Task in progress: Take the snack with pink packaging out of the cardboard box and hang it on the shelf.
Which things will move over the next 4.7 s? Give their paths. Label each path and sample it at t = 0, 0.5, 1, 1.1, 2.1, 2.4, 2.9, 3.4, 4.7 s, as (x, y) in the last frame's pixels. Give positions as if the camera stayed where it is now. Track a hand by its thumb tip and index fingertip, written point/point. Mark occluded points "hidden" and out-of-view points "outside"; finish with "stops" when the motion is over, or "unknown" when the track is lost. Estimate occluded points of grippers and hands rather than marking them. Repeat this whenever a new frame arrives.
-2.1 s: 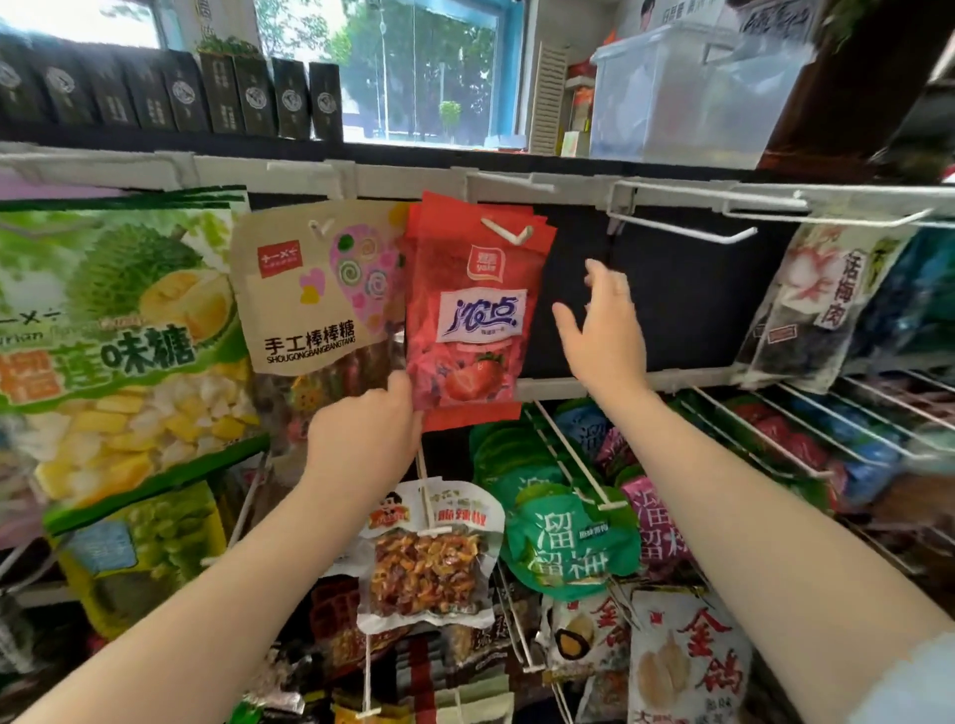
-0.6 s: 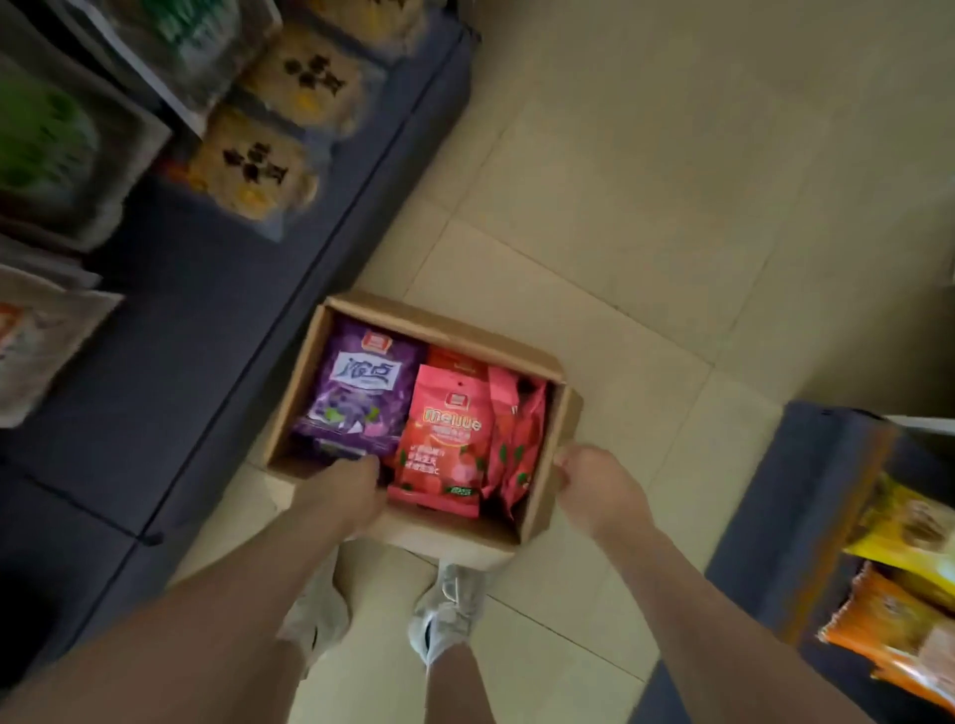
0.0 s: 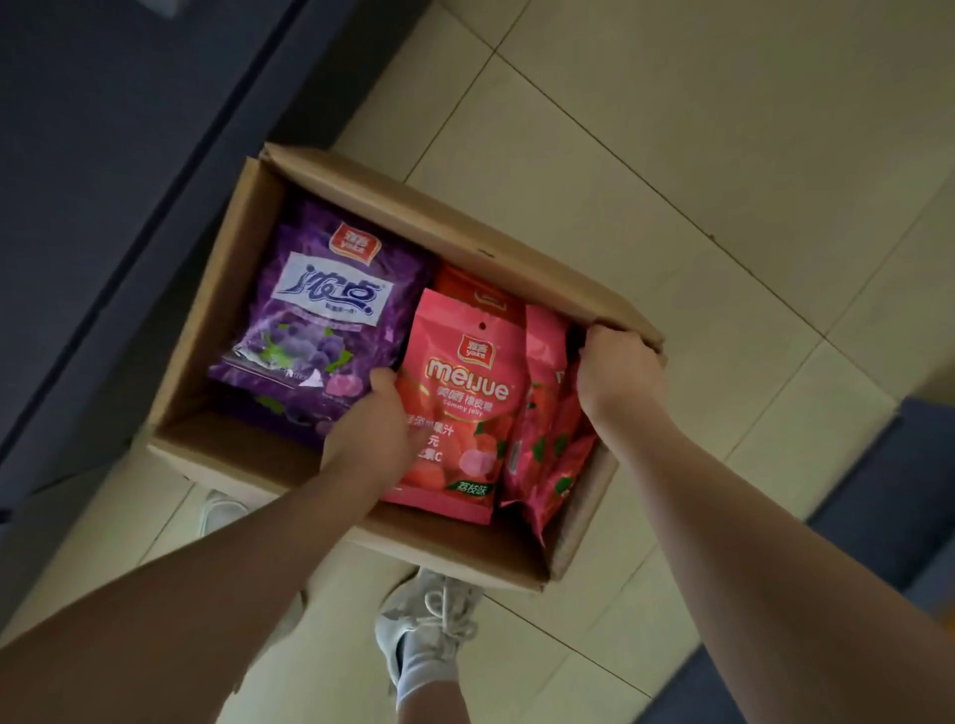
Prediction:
pink Meijue gummy bag: (537, 403) (548, 453) (534, 449) (519, 459) hidden hidden hidden hidden hidden
pink Meijue gummy bag: (457, 406) (521, 383) (493, 412) (461, 399) hidden hidden hidden hidden hidden
pink Meijue gummy bag: hidden (482, 353) (466, 350) (417, 337) hidden hidden hidden hidden hidden
left hand: (426, 418)/(392, 379) (520, 438)/(464, 381) (444, 434)/(431, 384) (411, 435)/(388, 387) unknown
right hand: (602, 350)/(591, 355) (576, 386)/(565, 379) (591, 381)/(600, 371) (573, 421)/(584, 406) unknown

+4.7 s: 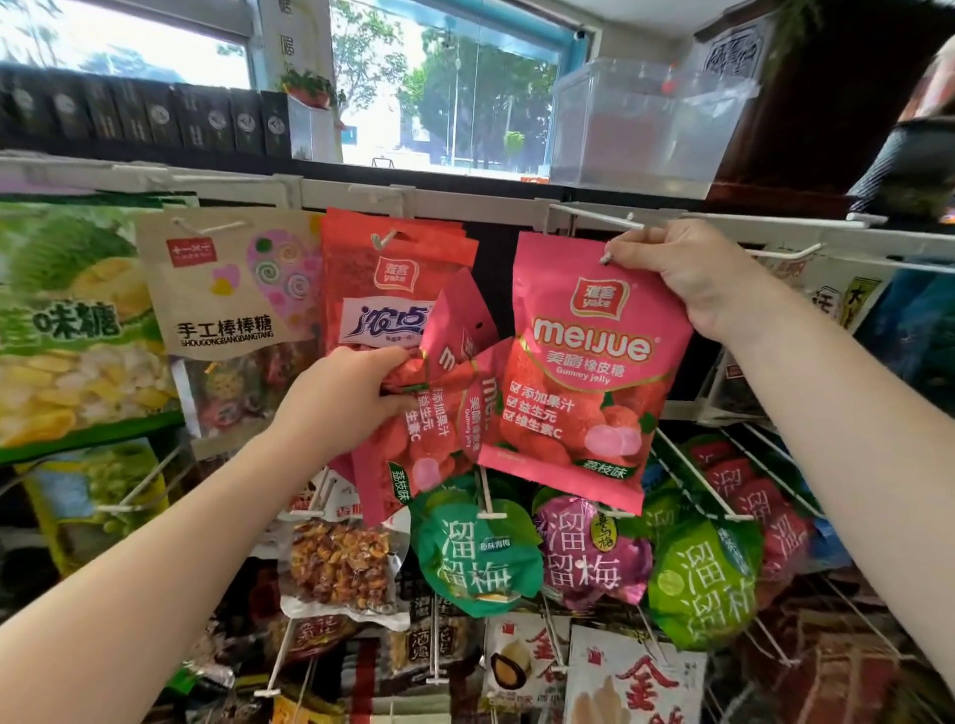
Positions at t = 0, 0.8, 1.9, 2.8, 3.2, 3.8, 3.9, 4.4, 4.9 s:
pink Meijue gummy bag: (583, 369) (507, 253) (507, 253) (507, 253) (507, 253) (507, 253) (507, 253) (507, 253) hidden
pink Meijue gummy bag: (440, 430) (364, 456) (546, 390) (561, 352) (534, 313) (540, 286) (540, 286) (540, 286) hidden
pink Meijue gummy bag: (451, 336) (373, 345) (421, 512) (372, 470) (367, 464) (459, 435) (474, 426) (580, 351) (559, 333)
left hand: (422, 393)/(412, 365) (360, 411)/(341, 392) (465, 428)/(415, 423) (413, 386)/(367, 395) (402, 405)/(360, 397) (439, 379)/(422, 369) (450, 371)/(431, 363) (529, 437)/(511, 395) (525, 400)/(489, 389)
right hand: (595, 249)/(603, 252) (588, 265)/(607, 243) (612, 255)/(620, 254) (592, 252)/(596, 246) (571, 235)/(575, 249) (535, 344)/(522, 347) (544, 347)/(536, 350) (613, 243)/(618, 243) (577, 239)/(583, 251)

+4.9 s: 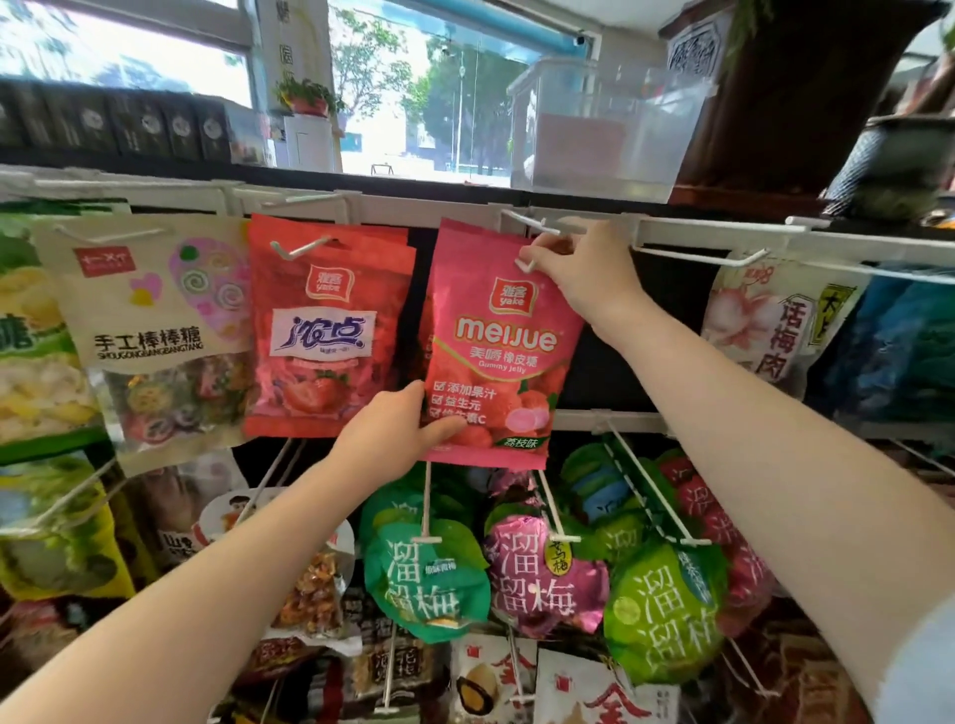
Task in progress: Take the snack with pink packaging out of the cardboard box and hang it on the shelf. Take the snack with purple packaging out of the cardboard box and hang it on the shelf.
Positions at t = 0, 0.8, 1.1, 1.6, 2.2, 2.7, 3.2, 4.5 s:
pink Meijue gummy bag: (497, 346) (466, 308) stops
left hand: (465, 417)/(434, 404) (566, 627)/(556, 602) outside outside outside outside outside outside
right hand: (515, 248)/(522, 260) (681, 648)/(680, 622) outside outside outside outside outside outside

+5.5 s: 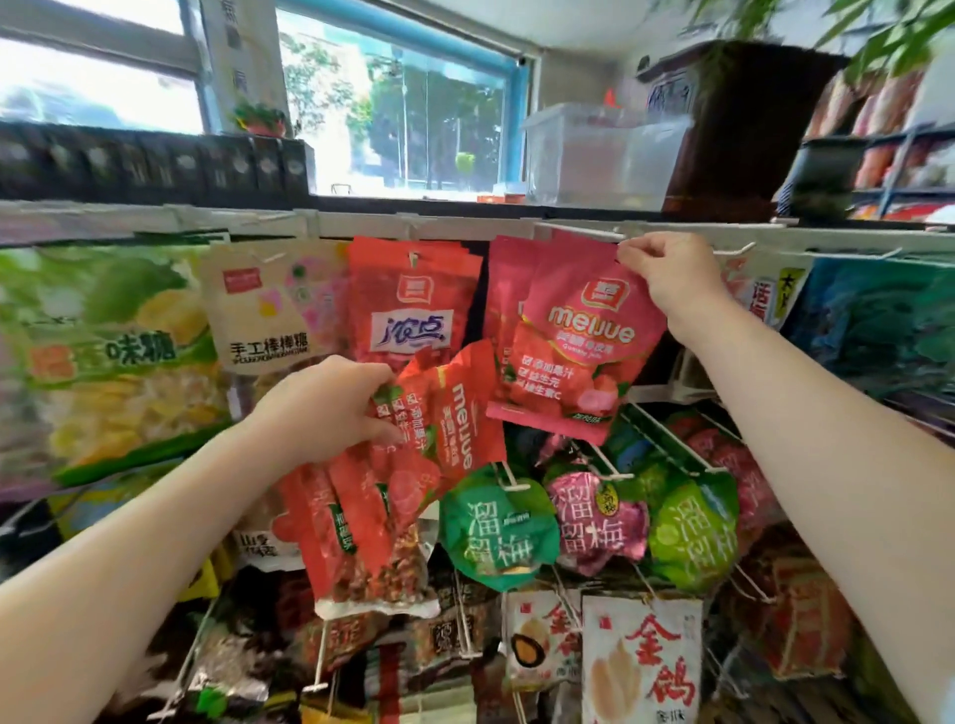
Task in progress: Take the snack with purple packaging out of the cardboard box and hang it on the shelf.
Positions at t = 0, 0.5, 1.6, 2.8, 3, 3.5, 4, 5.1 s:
pink Meijue gummy bag: (579, 337) (570, 342) (581, 338) (552, 317) stops
red Meijue gummy bag: (433, 433) (442, 424) (456, 432) (503, 425) (516, 419) (425, 439) (261, 402) (277, 333)
red Meijue gummy bag: (340, 500) (355, 489) (378, 527) (437, 515) (458, 527) (344, 604) outside (79, 477)
left hand: (415, 428)/(393, 381) (425, 412)/(400, 379) (437, 434)/(394, 395) (488, 427)/(441, 392) (501, 436)/(449, 406) (371, 477)/(304, 468) (23, 501)/outside (69, 416)/(69, 411)
right hand: (612, 246)/(613, 253) (592, 246)/(591, 251) (598, 251)/(599, 250) (596, 298)/(629, 258) (568, 359)/(555, 347) (466, 368)/(462, 369) (261, 301)/(262, 299) (276, 245)/(277, 255)

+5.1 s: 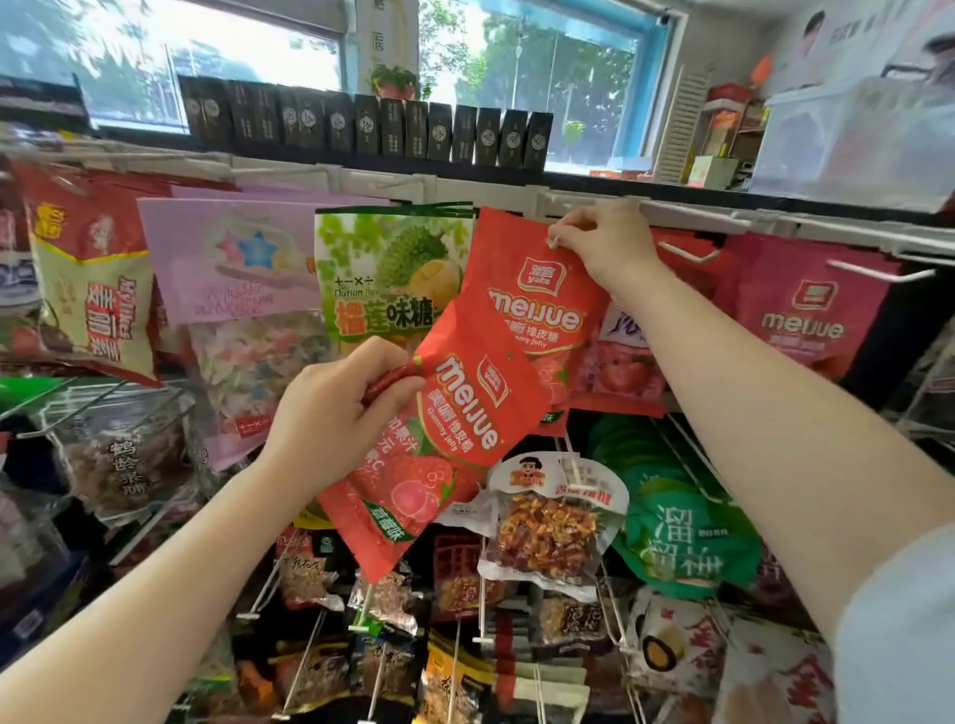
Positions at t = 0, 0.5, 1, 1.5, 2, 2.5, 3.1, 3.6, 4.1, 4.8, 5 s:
red Meijue gummy bag: (430, 436) (459, 423) (541, 352) (532, 331) (523, 316) stops
left hand: (420, 378)/(404, 371) (451, 364)/(435, 363) (504, 404)/(489, 384) (504, 393)/(476, 365) (500, 370)/(458, 353) (526, 440)/(507, 440) outside outside outside outside outside
right hand: (547, 226)/(544, 236) (575, 274)/(569, 277) (570, 253)/(574, 252) (554, 237)/(552, 243) (554, 219)/(559, 221) (670, 484)/(675, 469) outside outside outside outside outside

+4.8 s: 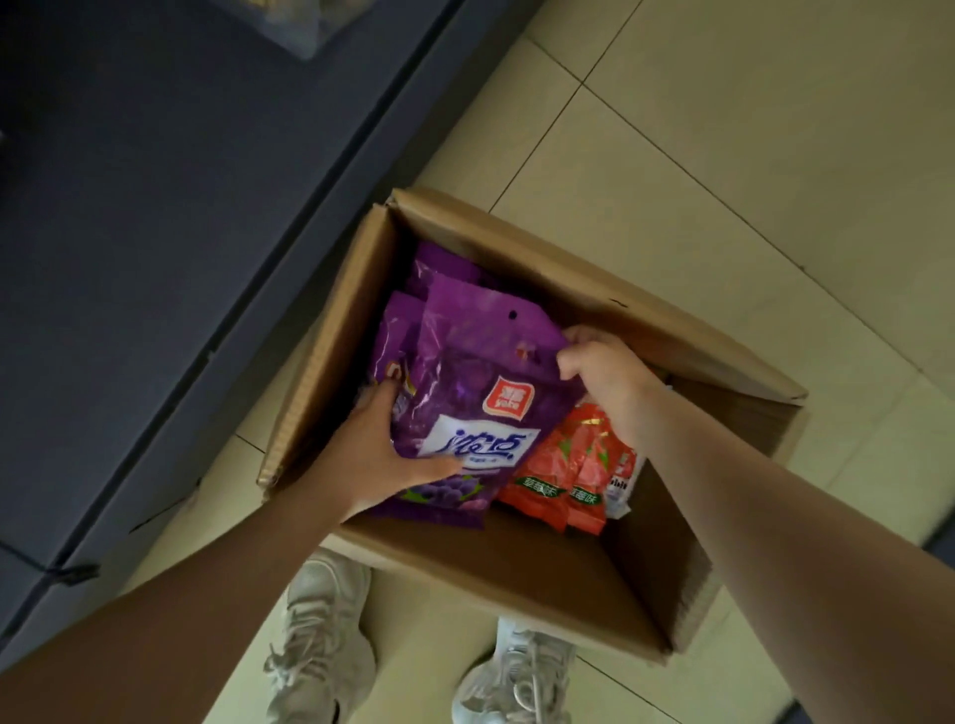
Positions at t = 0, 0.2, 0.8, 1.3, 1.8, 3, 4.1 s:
purple grape candy bag with white label: (477, 425) (508, 447) (426, 408) (518, 438) (684, 447) hidden hidden
purple Meijue gummy bags: (470, 321) (498, 342) (406, 251) (445, 374) (450, 394) hidden hidden
left hand: (483, 465)/(430, 389) (474, 480)/(422, 363) (379, 415)/(315, 314) (482, 456)/(415, 359) (475, 444)/(431, 359) unknown
right hand: (548, 374)/(539, 360) (563, 315)/(549, 358) (541, 346)/(545, 320) (590, 390)/(598, 404) (702, 384)/(704, 389) unknown

